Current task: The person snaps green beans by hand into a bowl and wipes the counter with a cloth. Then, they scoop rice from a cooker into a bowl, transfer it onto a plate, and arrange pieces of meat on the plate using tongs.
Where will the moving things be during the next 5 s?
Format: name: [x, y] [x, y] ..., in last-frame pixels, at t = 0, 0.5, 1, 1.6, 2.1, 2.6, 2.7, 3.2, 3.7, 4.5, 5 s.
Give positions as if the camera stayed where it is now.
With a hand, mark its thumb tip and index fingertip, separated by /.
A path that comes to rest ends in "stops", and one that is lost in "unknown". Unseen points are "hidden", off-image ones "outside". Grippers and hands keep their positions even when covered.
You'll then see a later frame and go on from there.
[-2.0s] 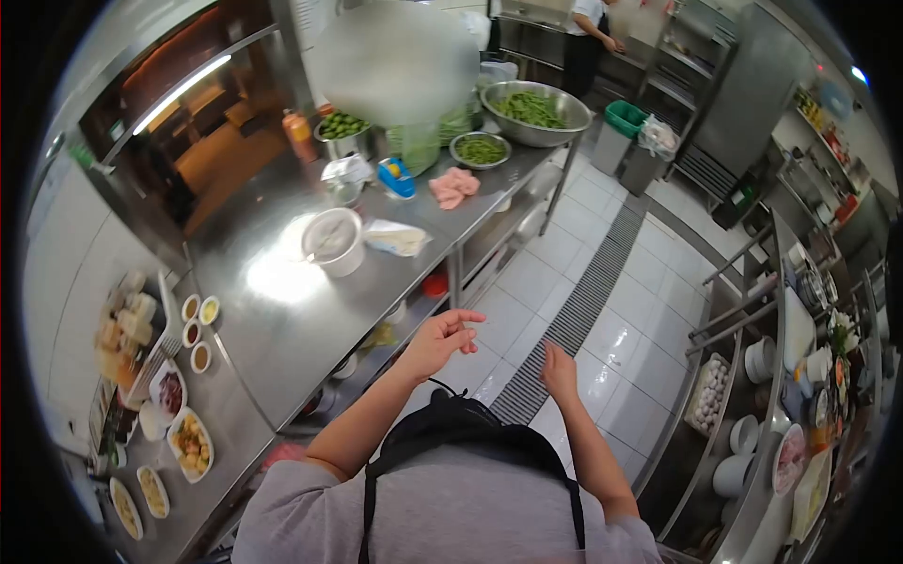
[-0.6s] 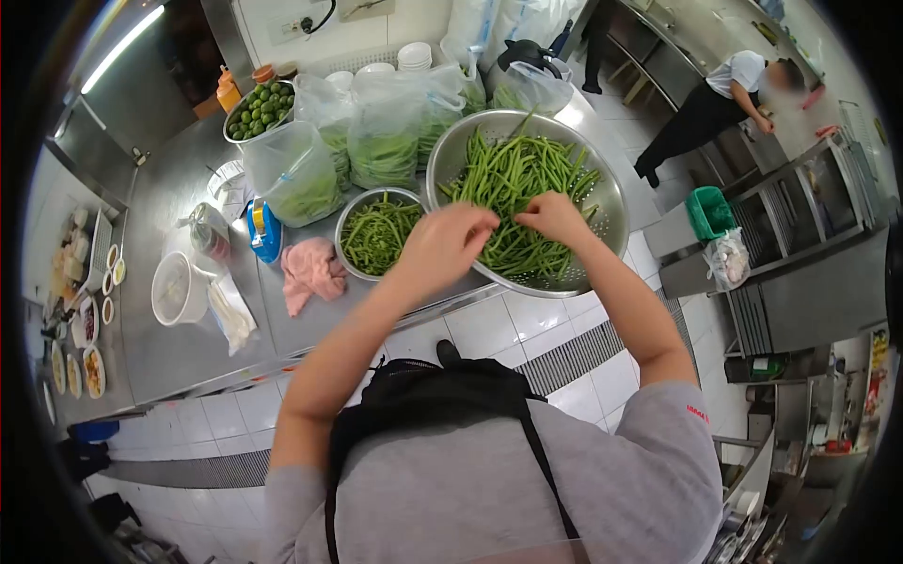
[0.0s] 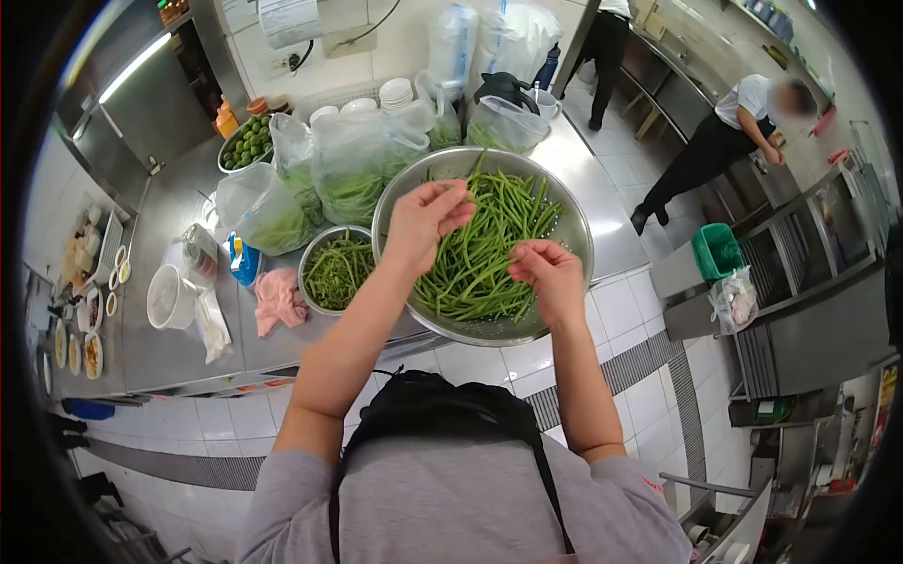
bunch of green beans: hidden [491, 264] [465, 272] [276, 275] [267, 277] [282, 266] [282, 267] [274, 244] [411, 213] [274, 271] [282, 270]
left hand: [459, 187]/[465, 184] [495, 267]/[498, 245] [452, 276]/[449, 272] [261, 258]/[275, 253] [258, 266]/[268, 260] [276, 262]/[287, 256] [273, 262]/[277, 258] [282, 244]/[289, 237] [427, 222]/[424, 216] [286, 271]/[282, 279] [288, 267]/[283, 275]
right hand: [523, 243]/[520, 240] [505, 252]/[502, 246] [482, 268]/[480, 259] [311, 280]/[312, 276] [302, 276]/[298, 280] [306, 267]/[306, 261] [312, 262]/[315, 255] [467, 227]/[467, 220] [479, 192]/[476, 194] [305, 259]/[298, 244] [330, 278]/[323, 262]

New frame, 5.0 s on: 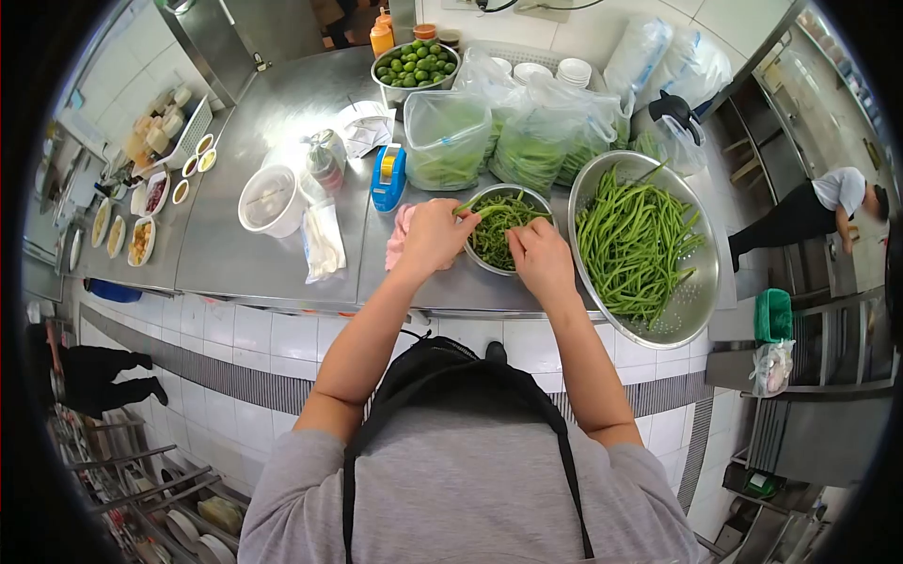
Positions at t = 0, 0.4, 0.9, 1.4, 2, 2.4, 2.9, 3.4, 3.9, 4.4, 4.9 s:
bunch of green beans: [467, 213] [471, 217] [472, 194] [426, 220] [510, 210] [567, 225] [520, 213] [439, 246] [441, 235] stops
left hand: [477, 213]/[463, 218] [483, 221]/[472, 229] [478, 196]/[472, 210] [422, 188]/[429, 192] [528, 212]/[534, 209] [598, 210]/[605, 227] [537, 216]/[540, 226] [442, 256]/[436, 264] [435, 243]/[429, 252] [435, 246]/[429, 253] [459, 227]/[455, 236]
right hand: [515, 237]/[513, 219] [508, 225]/[508, 209] [497, 245]/[495, 241] [516, 227]/[519, 204] [626, 283]/[624, 278] [659, 244]/[663, 234] [558, 256]/[547, 240] [479, 238]/[476, 236] [493, 235]/[488, 221] [480, 226]/[473, 206] [494, 210]/[494, 205]

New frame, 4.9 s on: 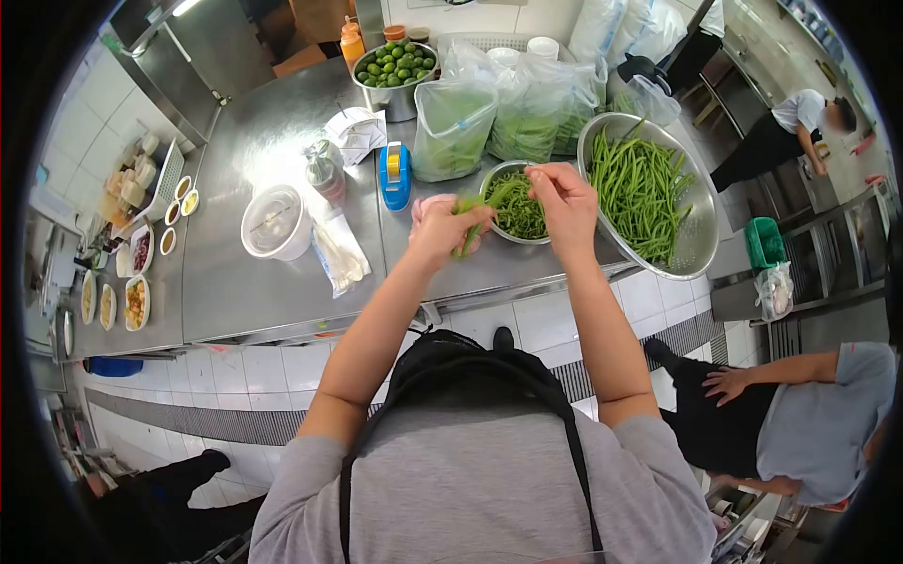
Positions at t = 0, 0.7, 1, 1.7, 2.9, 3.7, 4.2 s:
bunch of green beans: [470, 219] [493, 183] [489, 183] [466, 188] [490, 160] [491, 176] [501, 179]
left hand: [489, 204]/[486, 214] [488, 165]/[496, 170] [479, 165]/[489, 169] [480, 179]/[487, 170] [504, 147]/[511, 162] [506, 157]/[512, 174] [521, 167]/[526, 181]
right hand: [528, 178]/[527, 174] [521, 213]/[524, 213] [552, 177]/[540, 183] [652, 189]/[652, 189] [531, 187]/[529, 182] [654, 211]/[661, 210] [644, 191]/[653, 198]

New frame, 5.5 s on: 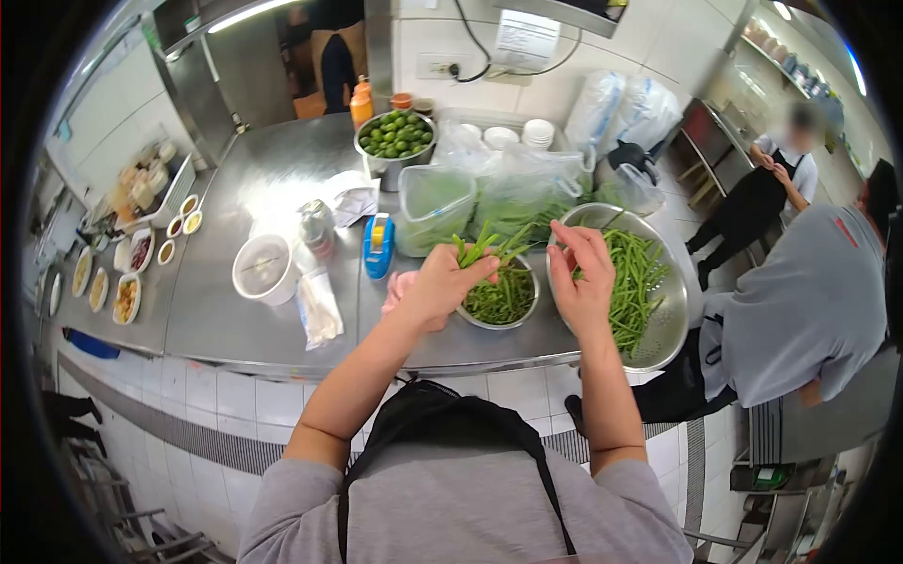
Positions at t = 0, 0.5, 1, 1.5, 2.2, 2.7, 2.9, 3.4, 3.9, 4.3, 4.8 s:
bunch of green beans: [476, 252] [434, 263] [444, 275] [447, 265] [463, 271] [444, 255] stops
left hand: [498, 258]/[496, 268] [446, 270]/[446, 281] [455, 275]/[451, 287] [455, 272]/[450, 280] [470, 279]/[451, 286] [460, 248]/[464, 260] [454, 245]/[461, 258] [461, 251]/[460, 263] [459, 241]/[466, 257] [447, 237]/[455, 247] [451, 244]/[456, 247]
right hand: [550, 247]/[558, 223] [491, 256]/[488, 258] [485, 286]/[478, 281] [505, 252]/[502, 253] [483, 261]/[479, 258] [491, 293]/[489, 285] [485, 302]/[487, 314] [486, 300]/[480, 315] [484, 297]/[488, 311] [522, 288]/[520, 298] [464, 270]/[461, 262]

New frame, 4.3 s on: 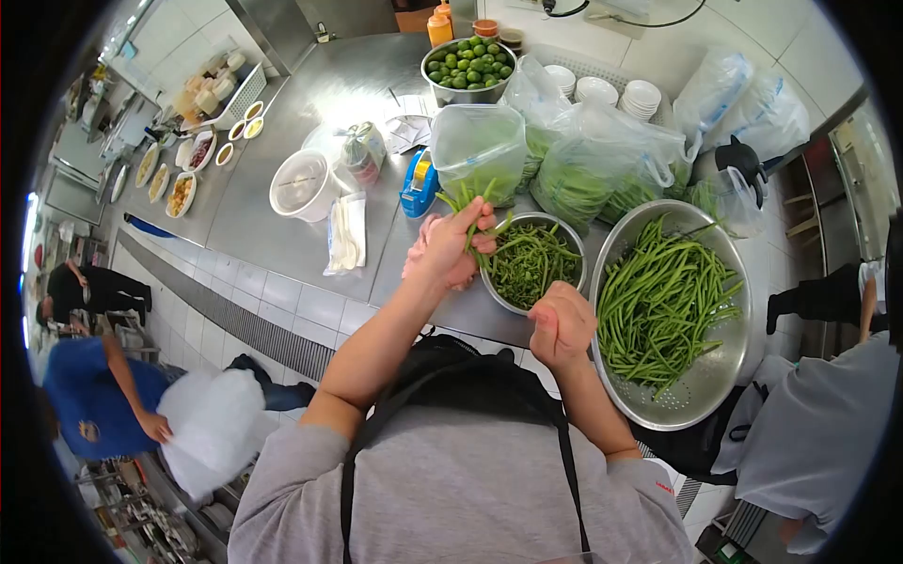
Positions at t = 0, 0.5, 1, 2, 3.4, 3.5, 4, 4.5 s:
bunch of green beans: [473, 211] [474, 216] [471, 213] [423, 233] [466, 105] [462, 117] hidden hidden
left hand: [481, 197]/[487, 211] [483, 206]/[490, 210] [482, 202]/[491, 212] [424, 210]/[437, 212] [444, 137]/[455, 117] [442, 133]/[455, 110] [437, 119]/[458, 91] [582, 197]/[573, 190]
right hand: [536, 295]/[533, 304] [486, 242]/[488, 232] [521, 255]/[529, 240] [507, 231]/[515, 206] [468, 73]/[461, 95] [440, 101]/[451, 116] [487, 93]/[501, 84] [685, 311]/[691, 305]

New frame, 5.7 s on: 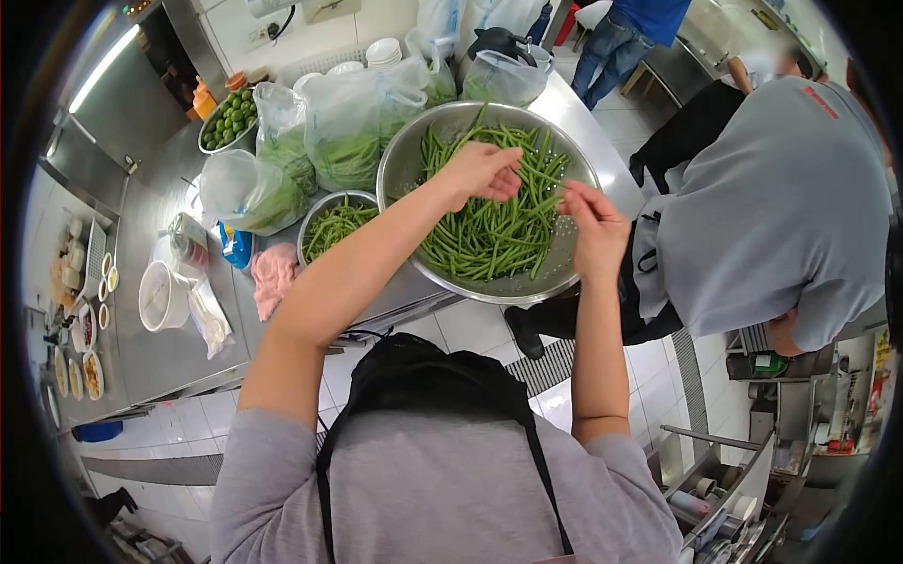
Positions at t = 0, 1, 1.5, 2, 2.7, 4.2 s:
pair of green beans: hidden [501, 179] [300, 211] [242, 249] [219, 282] [218, 308]
left hand: [517, 147]/[518, 160] [507, 195]/[497, 187] [305, 179]/[313, 190] [236, 222]/[249, 224] [201, 251]/[216, 254] [200, 280]/[215, 281]
right hand: [569, 191]/[568, 178] [527, 165]/[518, 159] [342, 198]/[339, 187] [264, 237]/[264, 238] [308, 221]/[315, 203] [313, 242]/[314, 231]

